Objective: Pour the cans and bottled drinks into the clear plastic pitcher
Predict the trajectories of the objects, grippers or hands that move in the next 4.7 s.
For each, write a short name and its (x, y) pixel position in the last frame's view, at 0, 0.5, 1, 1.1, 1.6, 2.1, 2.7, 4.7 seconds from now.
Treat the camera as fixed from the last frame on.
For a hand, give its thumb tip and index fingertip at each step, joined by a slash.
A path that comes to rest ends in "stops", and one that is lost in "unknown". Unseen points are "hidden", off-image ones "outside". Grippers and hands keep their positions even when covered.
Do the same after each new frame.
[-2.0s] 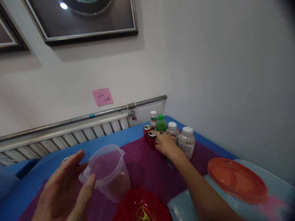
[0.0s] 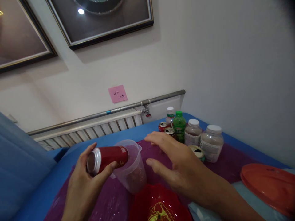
red drink can: (108, 159) (110, 155) (108, 153) (108, 153) (107, 152) (106, 151) (108, 153) (85, 170)
left hand: (114, 158)/(96, 143) (116, 152)/(99, 140) (116, 150)/(95, 138) (116, 150)/(95, 137) (115, 151)/(96, 137) (114, 152)/(95, 138) (112, 157)/(100, 137) (93, 171)/(88, 169)
right hand: (151, 159)/(142, 140) (145, 167)/(131, 159) (145, 168)/(131, 160) (145, 168)/(131, 160) (146, 169)/(132, 160) (146, 169)/(132, 160) (147, 169)/(132, 161) (148, 168)/(131, 154)

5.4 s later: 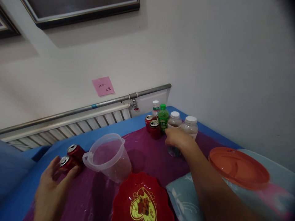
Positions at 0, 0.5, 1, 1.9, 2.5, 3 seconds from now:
teal drink can: (174, 149) (162, 145) (144, 159) (81, 153) (88, 148) (87, 148)
left hand: (78, 163)/(59, 156) (126, 157)/(117, 138) (150, 173)/(142, 145) (91, 155)/(73, 141) (96, 146)/(76, 136) (97, 146)/(77, 135)
right hand: (169, 143)/(166, 139) (165, 142)/(159, 141) (142, 159)/(132, 139) (136, 149)/(127, 135) (127, 158)/(114, 151) (127, 159)/(116, 154)

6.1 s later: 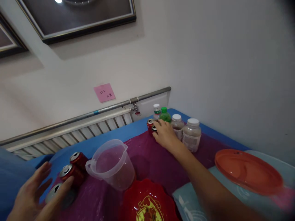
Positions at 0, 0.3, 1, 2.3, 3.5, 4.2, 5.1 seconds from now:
red can with dark top: (155, 131) (157, 130) (154, 130) (80, 161) (85, 159) (80, 159) (76, 159)
right hand: (155, 131)/(153, 124) (155, 137)/(153, 128) (156, 131)/(153, 129) (139, 169)/(129, 142) (131, 164)/(119, 161) (133, 165)/(120, 160) unknown

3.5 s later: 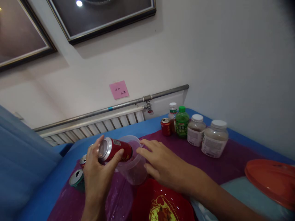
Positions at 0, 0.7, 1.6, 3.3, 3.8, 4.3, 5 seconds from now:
red can with dark top: (115, 150) (113, 149) (114, 149) (60, 207) (70, 205) hidden hidden
left hand: (120, 147)/(103, 136) (116, 147)/(97, 135) (116, 147)/(95, 135) (78, 197)/(70, 197) unknown

